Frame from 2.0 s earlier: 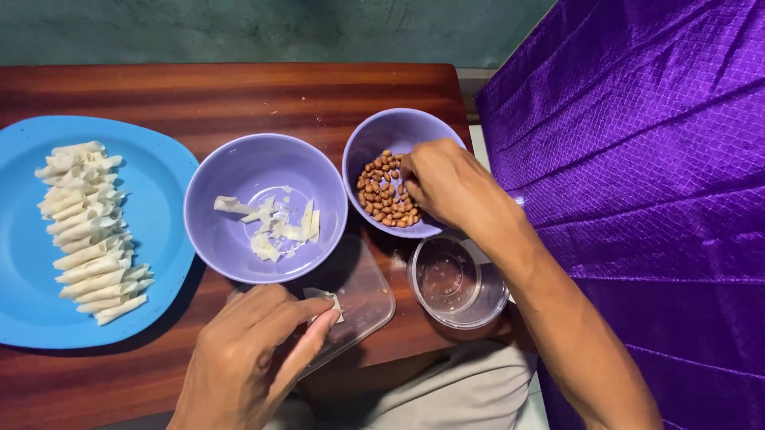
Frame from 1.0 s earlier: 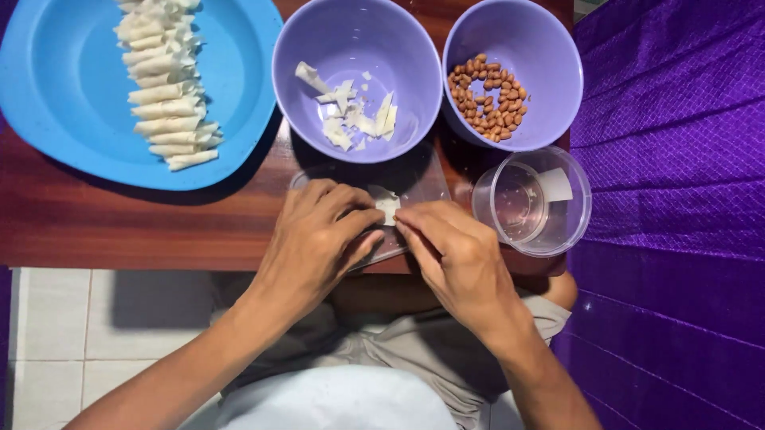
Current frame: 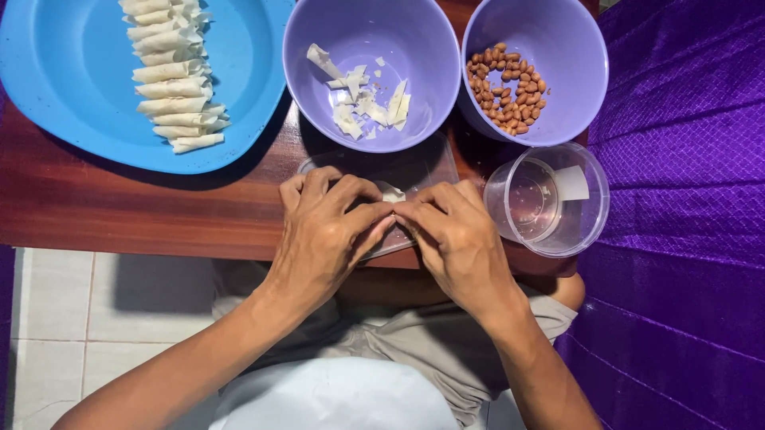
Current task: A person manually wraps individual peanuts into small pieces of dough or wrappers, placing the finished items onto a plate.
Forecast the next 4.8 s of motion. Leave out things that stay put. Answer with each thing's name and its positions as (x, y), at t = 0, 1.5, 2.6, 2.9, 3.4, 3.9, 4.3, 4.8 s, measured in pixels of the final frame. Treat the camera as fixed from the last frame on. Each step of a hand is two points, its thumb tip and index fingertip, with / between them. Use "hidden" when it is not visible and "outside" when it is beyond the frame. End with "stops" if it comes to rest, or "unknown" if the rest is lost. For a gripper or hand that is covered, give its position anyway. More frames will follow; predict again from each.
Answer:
small white wrapper for a peanut roll: (391, 195) (384, 191) (384, 189) (395, 209) (436, 231) (515, 218) (513, 214) (522, 228)
left hand: (392, 220)/(393, 210) (382, 211)/(380, 202) (367, 236)/(376, 223) (395, 250)/(398, 225) (431, 253)/(439, 237) (510, 225)/(502, 235) (507, 220)/(502, 230) (504, 232)/(507, 239)
right hand: (403, 222)/(392, 205) (396, 206)/(394, 194) (397, 195)/(401, 186) (404, 230)/(409, 214) (443, 261)/(447, 240) (575, 217)/(556, 232) (544, 242)/(544, 230) (541, 233)/(534, 230)

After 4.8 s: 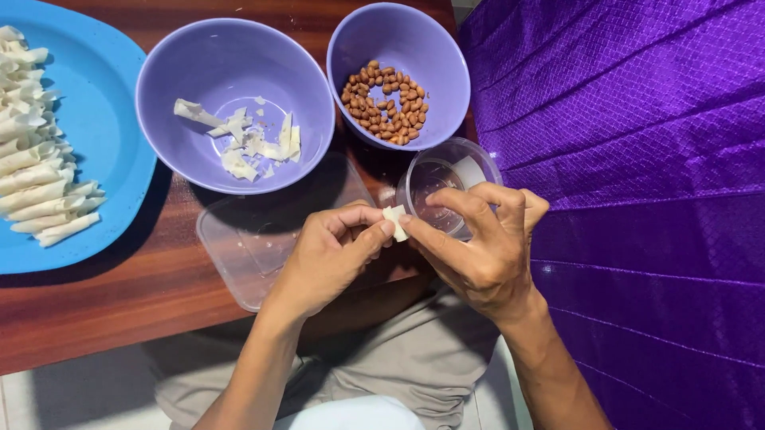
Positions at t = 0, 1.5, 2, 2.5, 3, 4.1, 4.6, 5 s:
small white wrapper for a peanut roll: (396, 222) (397, 225) (385, 224) (372, 237) (332, 254) outside outside hidden
left hand: (390, 230)/(398, 236) (386, 234)/(397, 237) (385, 240)/(387, 231) (376, 256)/(382, 233) (318, 270)/(320, 257) outside outside (49, 50)/(43, 60)
right hand: (408, 223)/(403, 221) (407, 251)/(412, 241) (398, 254)/(395, 227) (389, 265)/(383, 245) (341, 278)/(337, 255) outside outside (179, 140)/(171, 111)

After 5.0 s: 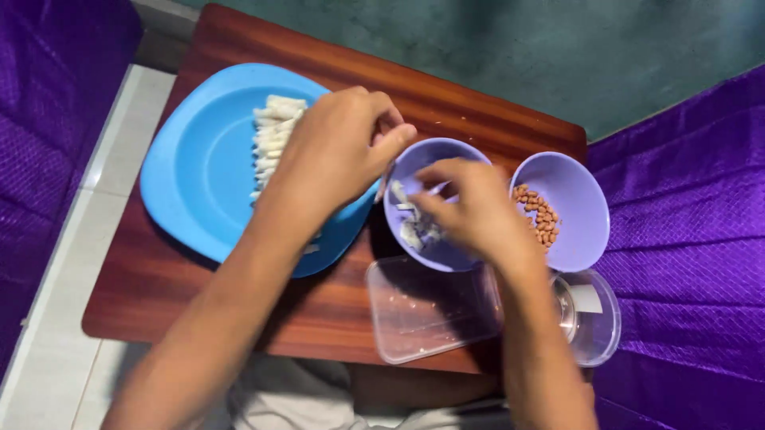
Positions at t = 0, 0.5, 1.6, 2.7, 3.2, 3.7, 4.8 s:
curled white wrapper strip: (399, 193) hidden (439, 178) (458, 150) (452, 151) (449, 158) (449, 158)
left hand: (407, 135)/(389, 135) (411, 156)/(410, 156) (436, 172)/(447, 165) (443, 176)/(459, 162) (450, 184)/(463, 139) (448, 180)/(464, 132) (456, 168)/(447, 168)
right hand: (420, 203)/(418, 180) (438, 210)/(429, 196) (458, 187)/(452, 181) (465, 171)/(479, 136) stops

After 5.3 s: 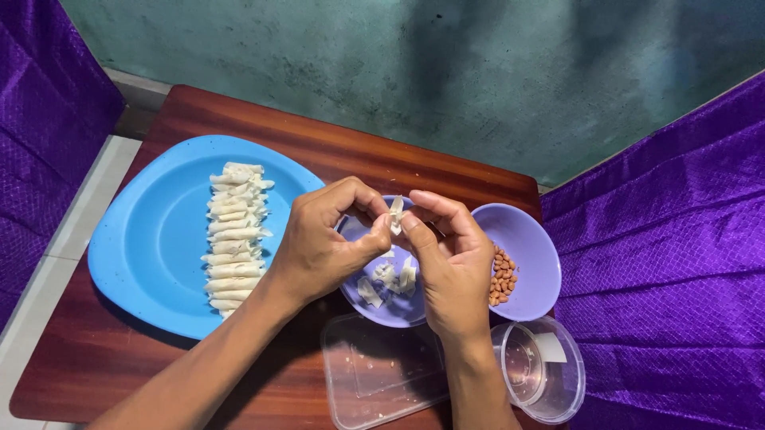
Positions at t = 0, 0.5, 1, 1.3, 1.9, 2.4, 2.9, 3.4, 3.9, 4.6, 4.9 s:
curled white wrapper strip: (396, 215) (395, 217) (396, 212) (397, 215) (392, 218) (386, 229) (381, 240) stops
thin white wrapper piece: hidden hidden hidden hidden hidden (385, 234) (391, 227) (394, 224) (394, 222) (385, 215) (384, 210)
left hand: (395, 219)/(385, 222) (396, 222)/(384, 225) (395, 213)/(392, 210) (396, 217)/(393, 218) (387, 212)/(385, 211) (379, 228)/(390, 196) (383, 231)/(382, 221) (375, 222)/(391, 208) (378, 227)/(390, 205) (370, 216)/(387, 204) (369, 210)/(384, 196)
right hand: (405, 217)/(415, 190) (404, 219)/(417, 193) (407, 215)/(419, 190) (410, 215)/(422, 190) (401, 218)/(419, 188) (398, 230)/(420, 180) (405, 226)/(431, 178) (412, 220)/(435, 177) (414, 219)/(430, 181) (400, 270)/(383, 253) (389, 259)/(393, 262)

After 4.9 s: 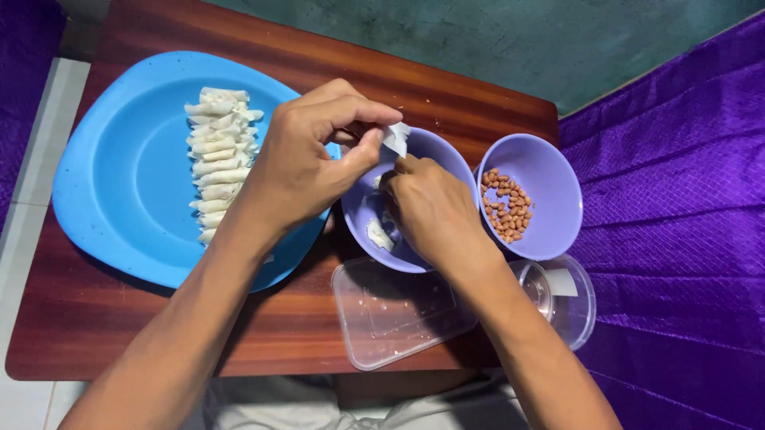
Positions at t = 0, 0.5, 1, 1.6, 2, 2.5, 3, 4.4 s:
thin white wrapper piece: (396, 137) (427, 244) (425, 312) (424, 318) (423, 321) (415, 322) stops
small white wrapper scrap: hidden (471, 246) (451, 338) (415, 318) (442, 308) (420, 316) stops
left hand: (377, 139)/(395, 120) (408, 233)/(437, 225) (411, 316)/(417, 303) (408, 328)/(395, 325) (411, 322)/(414, 314) (412, 326)/(403, 318) (410, 327)/(399, 324) (406, 332)/(412, 320)
right hand: (396, 195)/(400, 198) (479, 265)/(471, 230) (460, 347)/(453, 332) (426, 326)/(424, 301) (448, 313)/(455, 282) (431, 323)/(432, 296) (418, 319)/(422, 292) (419, 326)/(418, 321)

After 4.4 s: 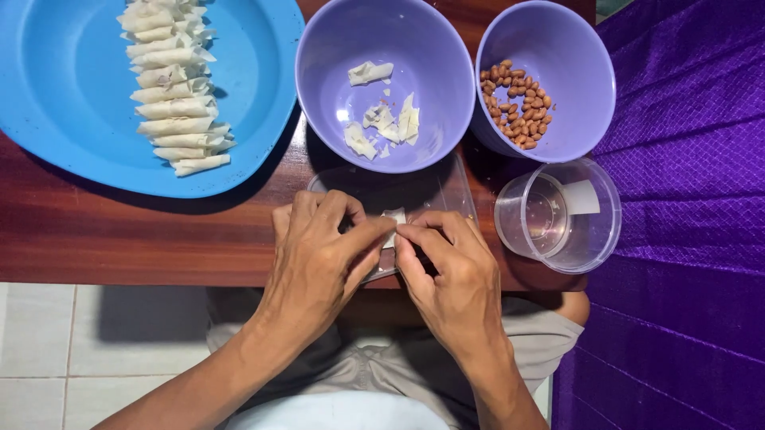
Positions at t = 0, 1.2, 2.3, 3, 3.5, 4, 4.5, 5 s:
thin white wrapper piece: (391, 228) (394, 227) (399, 230) (402, 229) (405, 228) (405, 222) (406, 220) (399, 226)
small white wrapper scrap: (394, 225) (396, 225) (402, 228) (408, 227) (410, 225) (408, 221) (407, 218) (401, 225)
left hand: (384, 244)/(392, 233) (383, 243)/(386, 231) (394, 227)/(389, 217) (396, 220)/(393, 210) (396, 220)/(393, 210) (398, 232)/(395, 217) (397, 225)/(397, 209) (466, 142)/(510, 105)
right hand: (397, 236)/(396, 232) (408, 242)/(408, 224) (414, 228)/(416, 218) (412, 239)/(409, 227) (421, 229)/(425, 218) (414, 232)/(418, 211) (423, 229)/(421, 213) (557, 122)/(547, 97)

